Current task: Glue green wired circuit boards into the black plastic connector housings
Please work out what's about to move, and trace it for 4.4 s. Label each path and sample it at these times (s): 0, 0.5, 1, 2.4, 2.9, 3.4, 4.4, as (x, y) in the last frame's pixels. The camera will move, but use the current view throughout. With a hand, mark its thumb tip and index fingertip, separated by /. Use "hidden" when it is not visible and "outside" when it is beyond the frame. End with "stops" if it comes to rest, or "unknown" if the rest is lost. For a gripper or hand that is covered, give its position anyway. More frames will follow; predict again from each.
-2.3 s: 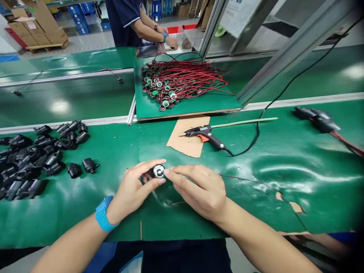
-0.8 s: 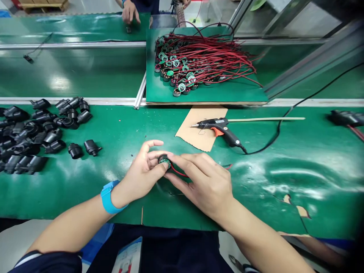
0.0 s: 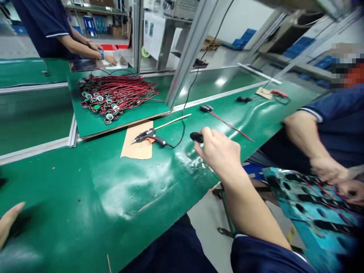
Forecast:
black plastic connector housing: (196, 137) (201, 113) stops
green circuit board with coil and red wires: (202, 139) (202, 124) (201, 114) stops
black plastic connector housing: (17, 225) (82, 181) (85, 189) hidden (102, 212) (95, 196) (99, 199)
right hand: (195, 142)/(197, 137) (196, 111)/(198, 107) (118, 117)/(121, 117) (108, 127)/(113, 117) (113, 210)/(97, 213) (117, 197)/(126, 188) (116, 190)/(115, 189)

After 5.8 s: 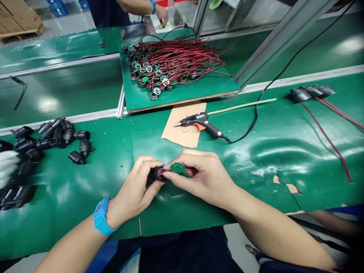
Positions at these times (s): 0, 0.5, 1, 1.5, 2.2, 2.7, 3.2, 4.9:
black plastic connector housing: (155, 174) (157, 175) (155, 168) (160, 175) (152, 172) (240, 133) (330, 109) hidden
green circuit board with coil and red wires: (177, 168) (172, 166) (169, 162) (171, 166) (166, 167) (277, 138) hidden hidden
black plastic connector housing: (76, 158) (76, 158) (76, 158) (76, 158) (76, 158) hidden hidden (120, 194)
left hand: (160, 179)/(164, 168) (166, 184)/(168, 169) (162, 173)/(164, 162) (159, 177)/(167, 166) (162, 177)/(150, 148) unknown
right hand: (166, 172)/(168, 175) (170, 169)/(164, 167) (163, 174)/(154, 157) (158, 179)/(155, 159) (157, 182)/(162, 171) (236, 141)/(244, 132) (295, 103)/(300, 95) unknown

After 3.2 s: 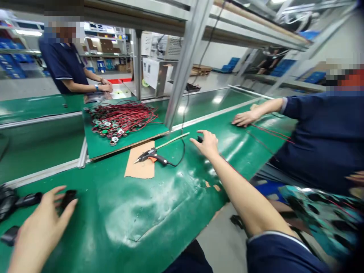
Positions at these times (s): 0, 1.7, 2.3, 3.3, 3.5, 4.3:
black plastic connector housing: (201, 139) hidden (192, 143) stops
black plastic connector housing: hidden (93, 221) (101, 222) (124, 214) (126, 218) (123, 208)
green circuit board with coil and red wires: hidden hidden (126, 201) (133, 194) (129, 201) (129, 196)

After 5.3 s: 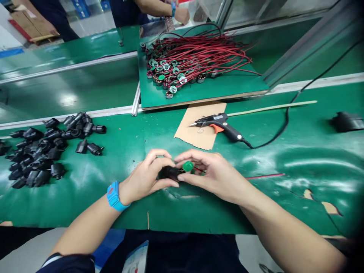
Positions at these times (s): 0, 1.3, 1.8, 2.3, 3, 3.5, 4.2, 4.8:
black plastic connector housing: (168, 173) (333, 115) stops
green circuit board with coil and red wires: (188, 166) (330, 129) stops
black plastic connector housing: (100, 129) (139, 145) (134, 148) (145, 173) (160, 176) (167, 184) (166, 170) (163, 180)
green circuit board with coil and red wires: hidden (171, 87) (140, 137) (160, 194) (203, 181) (193, 184) (178, 170) (185, 179)
left hand: (177, 187)/(176, 167) (140, 148)/(146, 139) (142, 140)/(148, 138) (161, 194)/(163, 173) (179, 192)/(167, 175) (179, 201)/(181, 191) (170, 179)/(176, 165) (175, 193)/(175, 176)
right hand: (177, 176)/(173, 164) (182, 99)/(175, 91) (150, 140)/(144, 132) (168, 183)/(157, 176) (184, 171)/(181, 168) (177, 186)/(174, 183) (178, 173)/(169, 163) (176, 185)/(167, 166)

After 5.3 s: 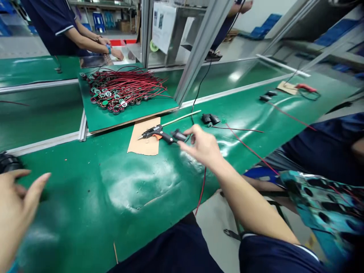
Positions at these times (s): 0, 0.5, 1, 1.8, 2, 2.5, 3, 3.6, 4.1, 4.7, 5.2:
black plastic connector housing: (179, 136) (204, 115) (198, 119) stops
green circuit board with coil and red wires: (188, 138) (198, 129) (206, 121) stops
black plastic connector housing: (36, 191) (47, 186) (83, 175) (65, 196) (77, 204) (91, 203) (100, 206) (118, 200) (123, 198) (123, 188) (118, 192)
green circuit board with coil and red wires: hidden hidden hidden (91, 184) (100, 194) (98, 198) (117, 192) (117, 198) (115, 195) (119, 185) (111, 191)
right hand: (179, 143)/(185, 136) (200, 111)/(202, 107) (120, 111)/(112, 104) (108, 183)/(114, 178) (116, 191)/(123, 187) (135, 189)/(112, 193) (125, 193)/(121, 189) (127, 199)/(124, 197) (132, 199)/(124, 194) (134, 192)/(125, 182) (128, 203)/(121, 180)

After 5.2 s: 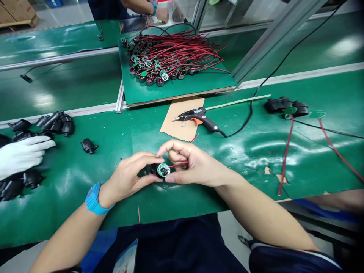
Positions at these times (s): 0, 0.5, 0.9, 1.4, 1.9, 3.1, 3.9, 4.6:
black plastic connector housing: (155, 170) (158, 173) (157, 177) (191, 174) (274, 103) stops
green circuit board with coil and red wires: (163, 170) (166, 166) (169, 172) (217, 186) hidden hidden (293, 107) (293, 107)
black plastic connector housing: (89, 146) (89, 146) (89, 146) (89, 146) hidden (124, 152) (138, 186) (154, 174)
green circuit board with coil and red wires: hidden hidden hidden hidden hidden (167, 133) (178, 185) (184, 166)
left hand: (161, 179)/(163, 162) (160, 183)/(166, 164) (161, 182)/(167, 170) (149, 177)/(141, 145) unknown
right hand: (165, 184)/(158, 159) (164, 191)/(156, 158) (161, 181)/(159, 163) (217, 181)/(204, 180) (266, 111)/(269, 102) (159, 135)/(169, 131) (160, 208)/(160, 173) (168, 176)/(165, 173)

